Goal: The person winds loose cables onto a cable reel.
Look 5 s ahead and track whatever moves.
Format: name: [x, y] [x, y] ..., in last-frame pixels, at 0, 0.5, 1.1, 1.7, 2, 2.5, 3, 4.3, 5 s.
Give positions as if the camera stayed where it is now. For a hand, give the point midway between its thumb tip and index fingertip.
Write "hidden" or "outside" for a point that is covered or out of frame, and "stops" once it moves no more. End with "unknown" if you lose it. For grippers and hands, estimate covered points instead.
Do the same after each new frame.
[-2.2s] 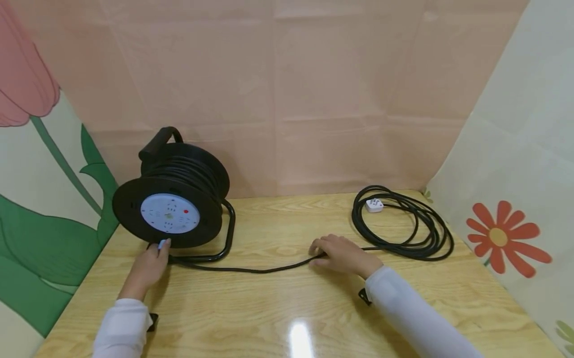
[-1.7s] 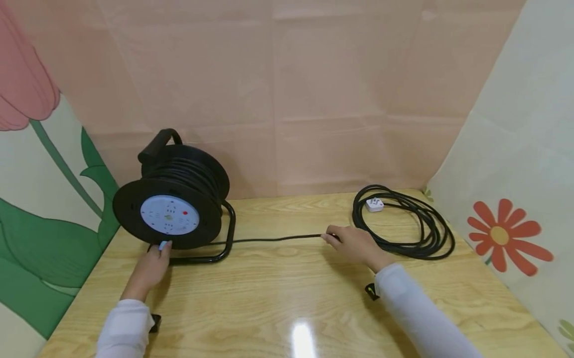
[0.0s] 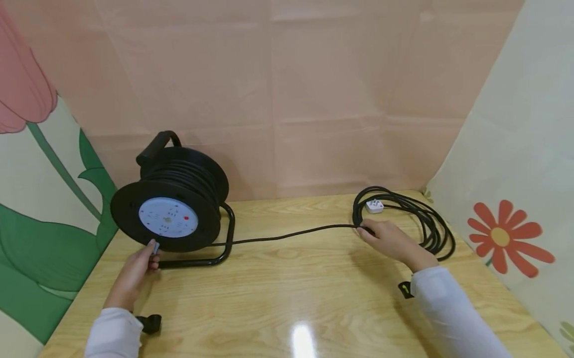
loose black cable with white plug: [357, 223] [356, 220] [358, 221] [354, 214] [353, 213] [356, 207] [355, 205] [361, 231] [361, 231]
left hand: [174, 247] [153, 239] [132, 221] [128, 211] [130, 201] [137, 194] [152, 188] [195, 195] [218, 209]
right hand: [373, 234] [369, 233] [376, 234] [362, 221] [358, 220] [348, 222] [339, 223] [314, 220] [305, 223]

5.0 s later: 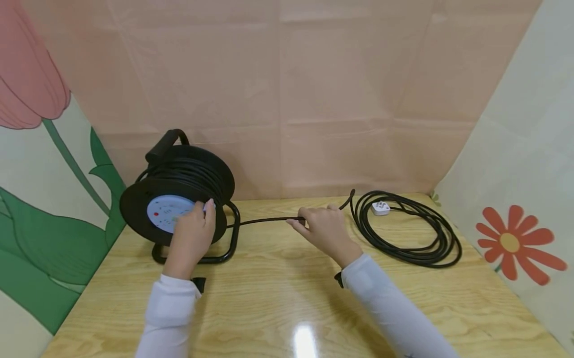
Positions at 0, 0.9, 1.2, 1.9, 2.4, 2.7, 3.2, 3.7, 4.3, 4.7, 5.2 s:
left hand: [224, 207] [233, 224] [233, 230] [223, 240] [210, 244] [208, 245] [206, 245] [206, 245] [203, 244] [201, 245] unknown
right hand: [310, 224] [289, 232] [283, 236] [276, 247] [274, 259] [284, 256] [316, 255] [359, 259] [398, 255] [435, 250] unknown

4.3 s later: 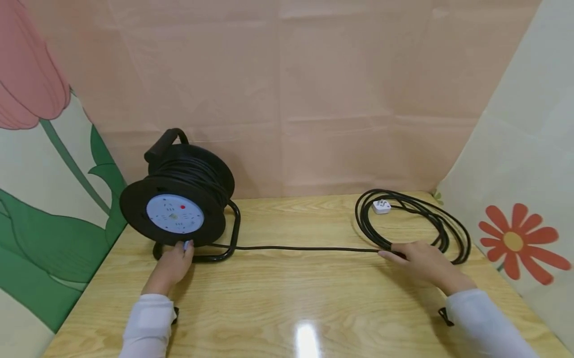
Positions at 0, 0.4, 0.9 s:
right hand: [398, 254] [436, 249] unknown

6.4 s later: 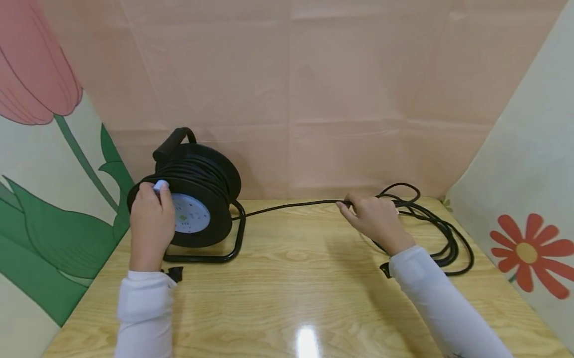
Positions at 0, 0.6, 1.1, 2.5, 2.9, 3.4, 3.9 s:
loose black cable with white plug: [380, 199] [381, 198] [372, 204] [375, 233] stops
left hand: [174, 188] [190, 191] [212, 199] [238, 224] [238, 230] [234, 238] [228, 252]
right hand: [358, 208] [349, 209] [335, 213] [309, 224] [300, 228] [287, 233] [278, 236]

